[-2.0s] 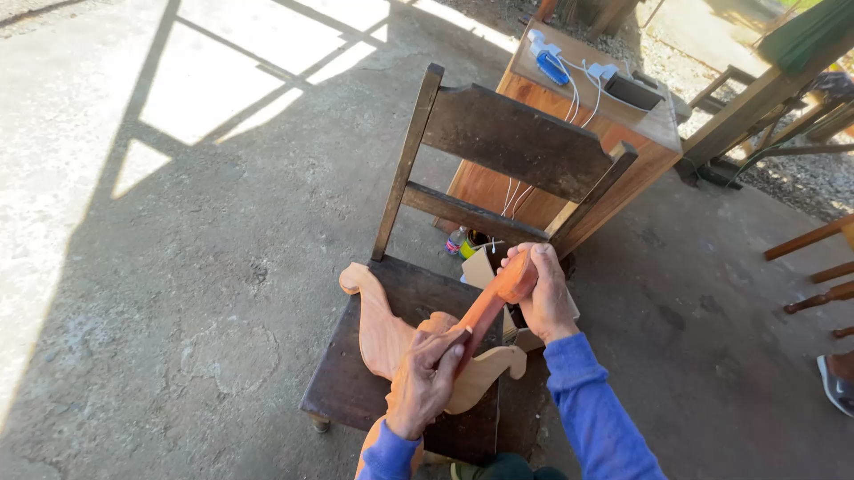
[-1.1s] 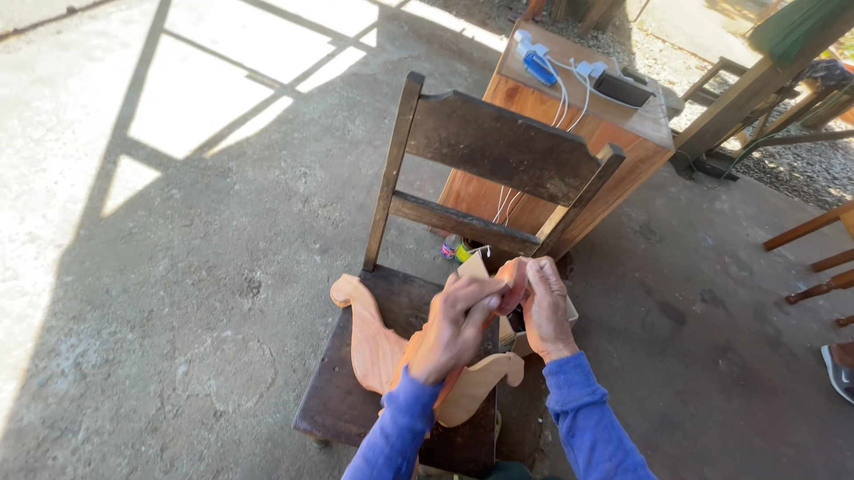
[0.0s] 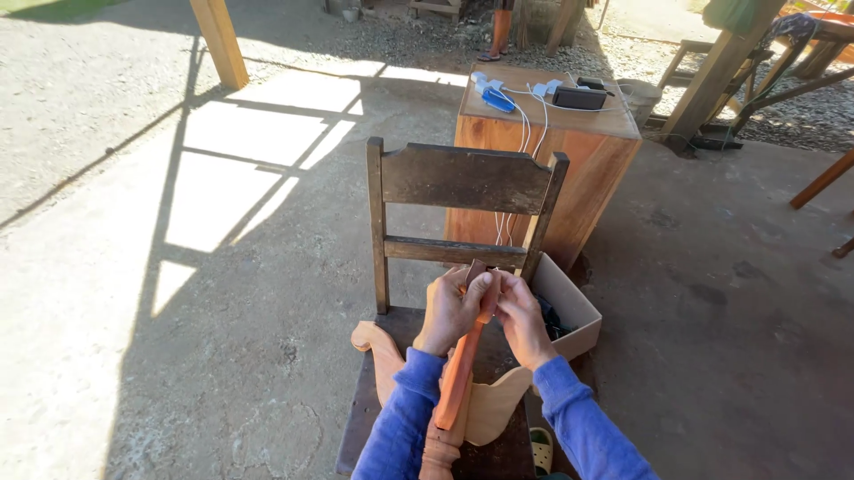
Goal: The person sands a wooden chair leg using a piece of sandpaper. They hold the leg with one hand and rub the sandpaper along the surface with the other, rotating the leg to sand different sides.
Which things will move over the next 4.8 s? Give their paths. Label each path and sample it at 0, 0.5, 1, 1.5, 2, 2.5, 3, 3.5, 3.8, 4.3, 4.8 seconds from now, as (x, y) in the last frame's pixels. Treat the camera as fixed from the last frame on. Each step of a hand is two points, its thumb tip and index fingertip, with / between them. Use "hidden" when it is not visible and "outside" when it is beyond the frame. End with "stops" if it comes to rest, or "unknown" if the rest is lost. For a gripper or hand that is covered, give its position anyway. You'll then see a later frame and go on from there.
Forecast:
carved wooden pedestal with three curved legs: (455, 387) (456, 400) (452, 396) (454, 399) (454, 406) (460, 420) (458, 416) (453, 417) (453, 417) (452, 408) (458, 410)
folded piece of sandpaper: (476, 275) (482, 284) (475, 284) (498, 280) (501, 282) (504, 284) (506, 286) (508, 285) (508, 284) (510, 284) (509, 293)
left hand: (486, 276)/(485, 279) (487, 286)/(488, 282) (483, 291)/(484, 287) (493, 293)/(494, 290) (504, 308)/(506, 303) (509, 305)/(508, 296) (509, 303)/(502, 295) (501, 324)/(504, 313) (503, 314)/(503, 307) (508, 292)/(499, 292) (502, 303)/(507, 300)
right hand: (501, 290)/(493, 274) (456, 327)/(468, 291) (465, 332)/(479, 282) (456, 326)/(479, 285) (452, 333)/(472, 291) (452, 333)/(467, 299) (453, 334)/(474, 294) (451, 339)/(476, 295) (450, 337)/(466, 303) (455, 325)/(469, 304) (463, 321)/(484, 287)

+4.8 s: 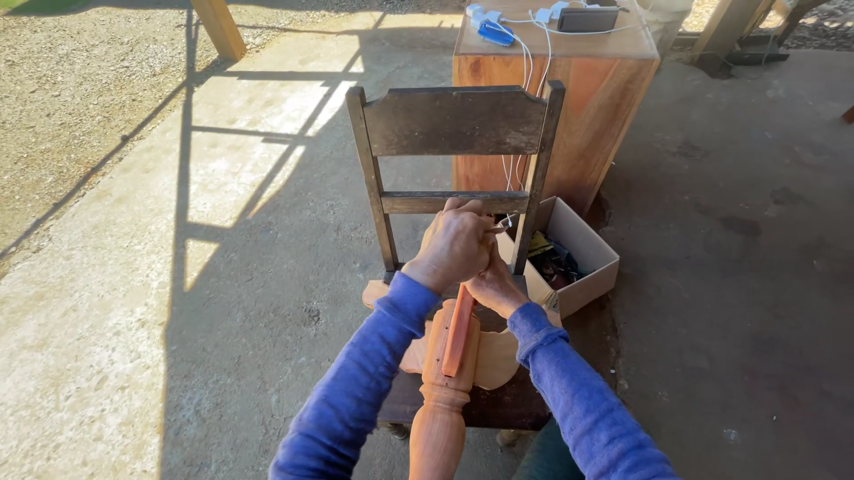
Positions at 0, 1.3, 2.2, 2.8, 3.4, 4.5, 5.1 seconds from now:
carved wooden pedestal with three curved legs: (455, 347) (458, 333) (457, 334) (454, 329) (447, 334) stops
folded piece of sandpaper: (492, 231) (464, 231) (459, 236) (460, 234) (455, 251) (453, 244) (442, 277)
left hand: (486, 241)/(491, 238) (466, 233)/(473, 223) (462, 251)/(469, 244) (460, 245)/(465, 232) (456, 258)/(462, 247) (455, 252)/(461, 244) (443, 285)/(448, 278)
right hand: (456, 265)/(477, 231) (494, 195)/(483, 207) (495, 203)/(492, 219) (492, 202)/(491, 215) (489, 202)/(489, 212) stops

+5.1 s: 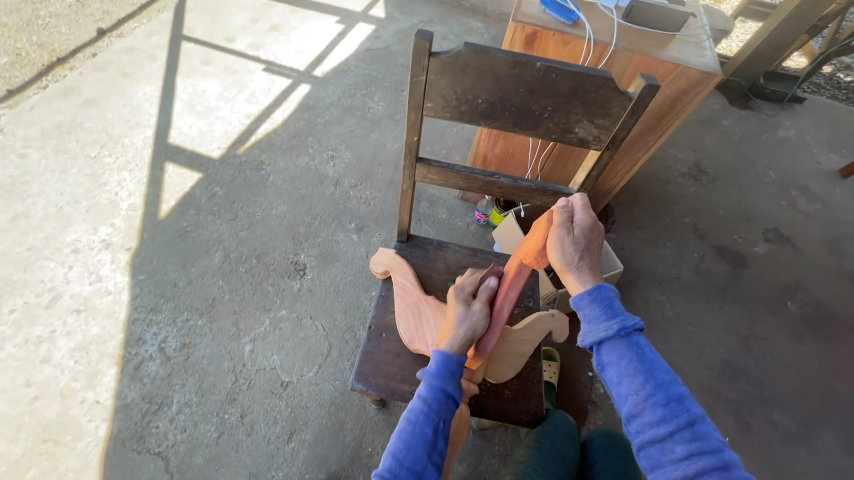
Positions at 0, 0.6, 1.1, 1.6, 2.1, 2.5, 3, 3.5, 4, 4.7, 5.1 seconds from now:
carved wooden pedestal with three curved legs: (488, 336) (488, 338) (494, 333) (452, 333) (454, 326) (465, 319) (504, 330) (505, 341) (506, 338) (502, 345) (510, 347)
folded piece of sandpaper: (490, 275) (504, 250) (527, 226) (514, 251) (512, 255) (526, 246) (538, 219) (559, 226) (551, 361) hidden hidden
left hand: (490, 284)/(495, 277) (507, 257)/(514, 247) (529, 242)/(535, 229) (518, 261)/(523, 248) (515, 256)/(523, 246) (528, 248)/(536, 236) (539, 231)/(544, 219) (559, 236)/(565, 225) (540, 328)/(558, 346) (529, 232)/(551, 250) (531, 232)/(555, 249)
right hand: (564, 200)/(557, 211) (561, 204)/(556, 222) (563, 206)/(558, 222) (561, 207)/(555, 224) (561, 201)/(555, 220) (567, 200)/(556, 219) (565, 207)/(555, 223) (567, 212)/(556, 227) (593, 343)/(539, 308) (561, 230)/(575, 215) (561, 219)/(564, 196)

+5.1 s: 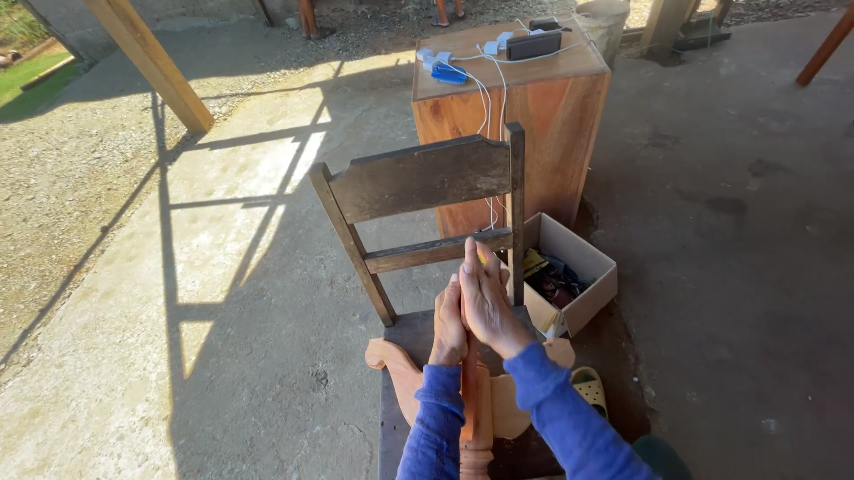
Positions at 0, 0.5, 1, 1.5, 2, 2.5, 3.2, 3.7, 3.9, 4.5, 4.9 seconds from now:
folded piece of sandpaper: hidden hidden hidden hidden hidden hidden hidden (497, 257) (469, 280) (468, 268) (470, 266)
left hand: (454, 278)/(482, 284) (453, 273)/(478, 281) (455, 269)/(479, 275) (455, 269)/(478, 273) (454, 267)/(477, 271) (459, 270)/(477, 265) (457, 272)/(474, 266) (458, 268)/(477, 267) (456, 270)/(476, 268) (457, 270)/(478, 274) (460, 269)/(480, 274)
right hand: (467, 262)/(471, 237) (470, 251)/(474, 232) (470, 270)/(477, 242) (478, 243)/(478, 222) (488, 258)/(486, 237) (485, 254)/(481, 228) (495, 270)/(486, 240) (504, 260)/(508, 252) (469, 298)/(471, 280) (467, 283)/(469, 274) (474, 282)/(472, 275)

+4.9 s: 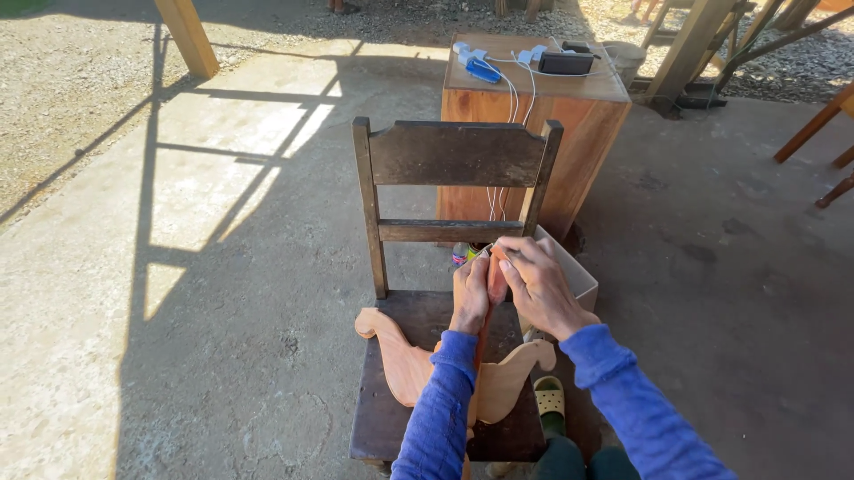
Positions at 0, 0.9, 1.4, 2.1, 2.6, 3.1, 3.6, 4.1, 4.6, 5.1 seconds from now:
folded piece of sandpaper: (503, 251) (507, 263) (511, 268) (510, 264) (503, 249) (508, 266) (503, 253) (525, 271) (525, 276) (521, 264)
right hand: (505, 266)/(502, 260) (510, 275)/(503, 263) (505, 275)/(503, 267) (509, 267)/(502, 256) (504, 258)/(500, 253) (509, 267)/(503, 259) (501, 262)/(497, 258) (532, 266)/(515, 266) (535, 276)/(516, 272) (534, 257)/(513, 256)

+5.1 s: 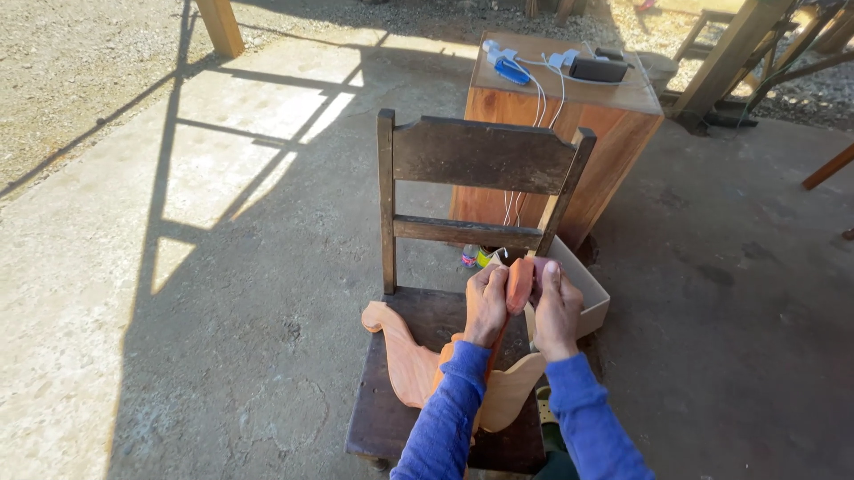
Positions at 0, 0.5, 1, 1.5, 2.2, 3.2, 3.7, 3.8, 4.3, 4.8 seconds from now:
carved wooden pedestal with three curved legs: (487, 368) (487, 377) (468, 383) (466, 380) (466, 369) (467, 357) (460, 363) (455, 361) (475, 363) (470, 360)
folded piece of sandpaper: (540, 272) (534, 308) (524, 392) (485, 410) (500, 274) (516, 270) (497, 299) (506, 274) (520, 259) (527, 287)
left hand: (500, 268)/(513, 279) (496, 271)/(505, 275) (481, 397)/(482, 397) (490, 410)/(494, 389) (509, 293)/(508, 276) (520, 291)/(520, 274) (501, 304)/(503, 292) (507, 285)/(508, 271) (518, 276)/(525, 269) (524, 301)/(530, 277)
right hand: (555, 266)/(532, 264) (546, 298)/(525, 297) (543, 364)/(524, 376) (506, 384)/(479, 409) (535, 240)/(514, 240) (518, 242)/(508, 265) (520, 246)/(510, 265) (519, 245)/(510, 263) (535, 235)/(512, 257) (534, 246)/(511, 270)

